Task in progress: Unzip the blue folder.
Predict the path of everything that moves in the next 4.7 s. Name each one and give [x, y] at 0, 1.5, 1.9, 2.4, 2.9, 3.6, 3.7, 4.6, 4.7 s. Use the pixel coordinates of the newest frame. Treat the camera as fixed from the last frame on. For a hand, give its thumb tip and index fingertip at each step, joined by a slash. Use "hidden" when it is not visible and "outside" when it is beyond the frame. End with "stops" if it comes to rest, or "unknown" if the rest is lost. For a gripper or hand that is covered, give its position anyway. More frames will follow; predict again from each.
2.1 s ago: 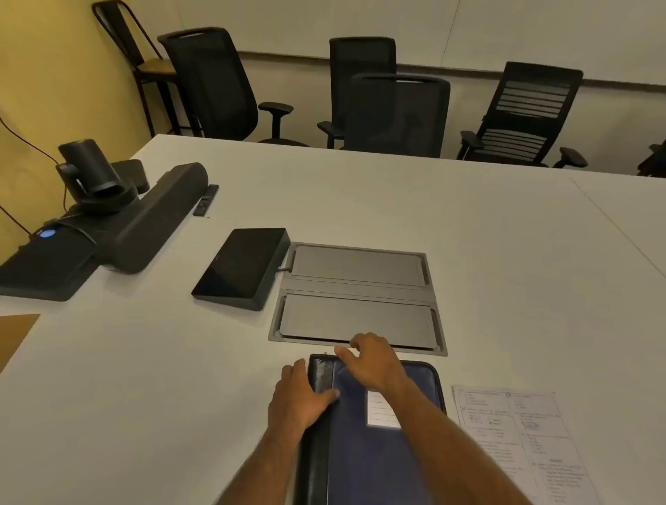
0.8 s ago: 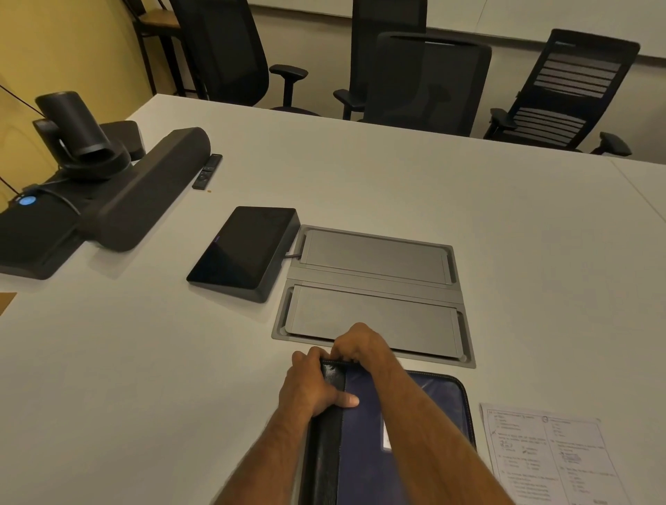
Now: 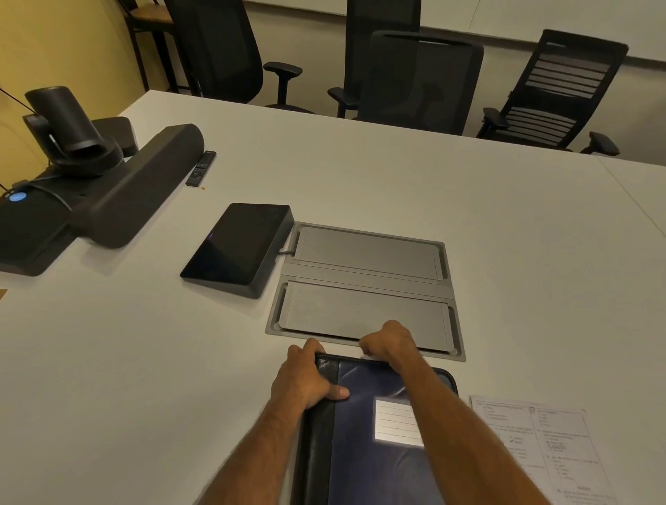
blue zip folder: [377, 439] [387, 450] [381, 452] [383, 459] [377, 464] [380, 478] stops
left hand: [349, 393]/[323, 354] [391, 365]/[384, 354] [390, 365]/[383, 353] [426, 387]/[425, 366] [448, 438]/[459, 423] [457, 445]/[468, 430] [463, 445]/[468, 429] [468, 441]/[468, 430] [462, 441]/[467, 433]
right hand: [366, 350]/[377, 345] [456, 376]/[459, 381] [472, 427]/[474, 429] [471, 449]/[471, 452] [472, 455]/[465, 452] outside outside outside [485, 502]/[480, 501]

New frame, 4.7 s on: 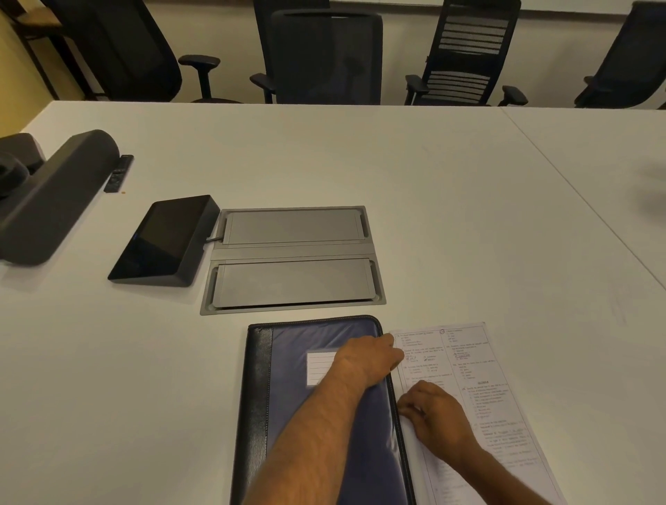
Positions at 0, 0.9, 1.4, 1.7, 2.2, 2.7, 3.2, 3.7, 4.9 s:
blue zip folder: [318, 414] [318, 411] [319, 417] [319, 426] [321, 441] [322, 445] [321, 452] [318, 457] [317, 461]
left hand: [379, 366]/[384, 359] [371, 362]/[380, 360] [375, 380]/[389, 368] [390, 441]/[398, 431] [394, 461]/[402, 446] [394, 462]/[402, 443] [395, 467]/[404, 446] outside outside
right hand: [401, 409]/[397, 409] [409, 451]/[405, 447] [412, 489]/[409, 481] [416, 482]/[410, 481] [416, 482]/[413, 485] outside outside outside outside

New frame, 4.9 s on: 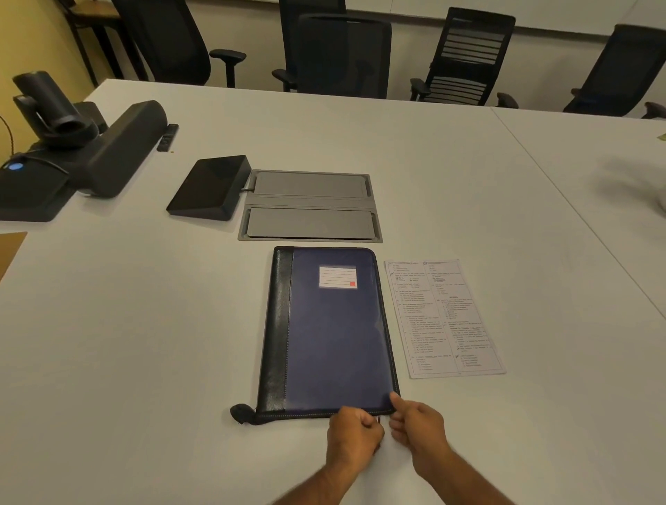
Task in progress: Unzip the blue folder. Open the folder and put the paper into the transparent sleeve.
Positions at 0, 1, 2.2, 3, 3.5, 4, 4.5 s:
blue zip folder: [328, 327] [329, 326] [332, 325] [333, 322] [317, 315] [266, 333] [263, 333]
left hand: [379, 427]/[383, 441] [343, 424]/[334, 434] [247, 435]/[239, 443] [330, 415]/[304, 359] [300, 395]/[282, 352] [206, 387]/[220, 392] [185, 396]/[199, 436]
right hand: [391, 398]/[394, 414] [397, 398]/[392, 398] [400, 397]/[397, 396] [398, 386]/[402, 396] [366, 393]/[378, 364] [358, 404]/[379, 361] [356, 404]/[374, 360]

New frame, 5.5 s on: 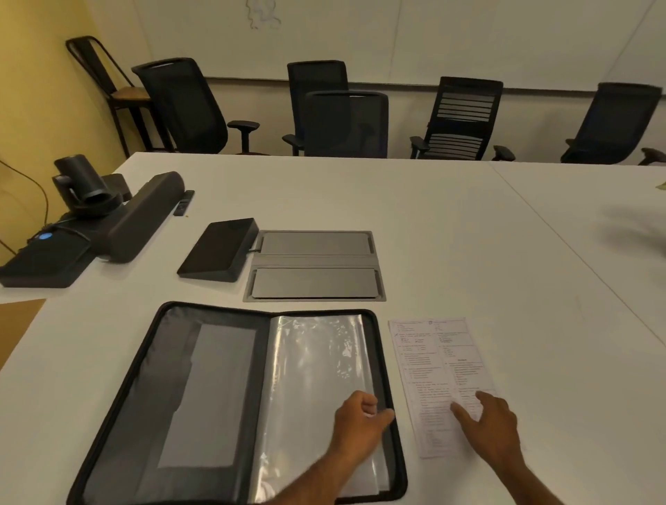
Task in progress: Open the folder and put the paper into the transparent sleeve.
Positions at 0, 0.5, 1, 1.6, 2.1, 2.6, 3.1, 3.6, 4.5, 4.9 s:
printed paper: [446, 382] [449, 380] [447, 381] [451, 377] [438, 338] [385, 340] [367, 333] [372, 274] [367, 250] [340, 264]
left hand: [392, 410]/[378, 403] [447, 398]/[425, 386] [434, 382]/[428, 384] [426, 394]/[424, 383] [381, 372]/[387, 363] [336, 358]/[334, 345] [326, 335]/[330, 327] [295, 319]/[293, 307] [293, 319]/[297, 317] [280, 334]/[289, 325]
right hand: [453, 409]/[478, 402] [461, 396]/[503, 400] [460, 400]/[500, 398] [458, 405]/[479, 399] [453, 375]/[457, 358] [395, 368]/[402, 350] [386, 288]/[378, 262] [406, 251]/[408, 253] [402, 247]/[401, 245] [374, 246]/[372, 245]

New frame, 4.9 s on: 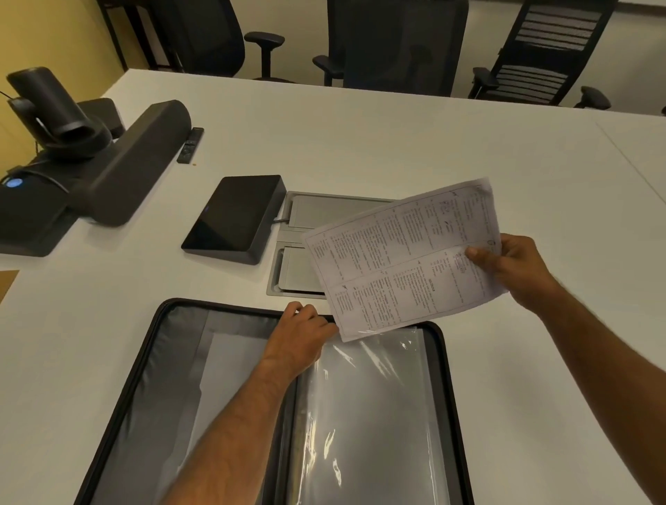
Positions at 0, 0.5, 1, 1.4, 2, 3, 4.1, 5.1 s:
printed paper: [408, 264] [396, 263] [390, 269] [394, 267] [393, 268] [392, 281] [390, 290] [370, 319]
left hand: [316, 348]/[329, 337] [336, 332]/[334, 328] [331, 334]/[329, 327] [322, 333]/[322, 327] [316, 330]/[317, 327] [316, 332]/[316, 330] [319, 330]/[316, 330] [323, 331]/[320, 328]
right hand: [469, 248]/[462, 244] [437, 225]/[437, 224] [410, 216]/[410, 215] [415, 217]/[410, 217] [414, 217]/[409, 217] [424, 248]/[434, 242] [409, 314]/[404, 294] [405, 281]/[406, 282]

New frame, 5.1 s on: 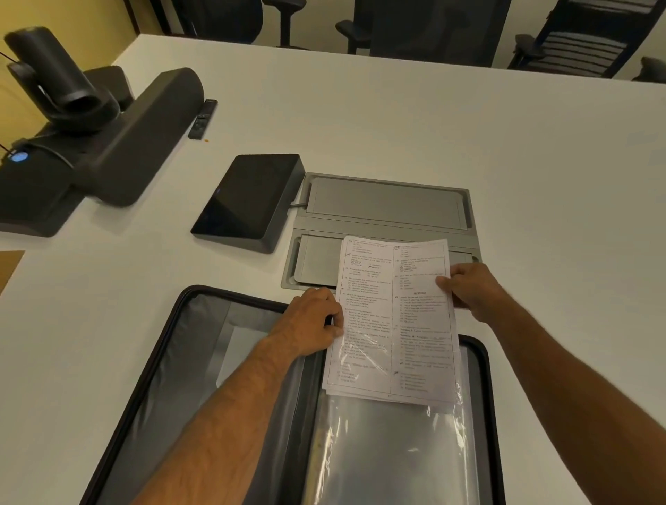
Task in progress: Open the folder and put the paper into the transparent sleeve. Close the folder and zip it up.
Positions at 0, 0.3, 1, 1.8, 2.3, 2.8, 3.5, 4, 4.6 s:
printed paper: [394, 319] [397, 340] [394, 363] [393, 413] [392, 435] [391, 442] [388, 459] stops
left hand: [342, 331]/[339, 328] [342, 330]/[339, 327] [342, 331]/[339, 327] [340, 327]/[338, 327] [341, 327]/[338, 327] [340, 329]/[337, 317] [262, 365]/[253, 325] [181, 439]/[126, 391] [116, 453]/[97, 428]
right hand: [436, 279]/[437, 280] [444, 311]/[445, 309] [402, 272]/[397, 277] [389, 322]/[382, 317] [384, 335]/[381, 340] [388, 343]/[390, 346] [424, 398]/[437, 366] outside/[500, 475] outside

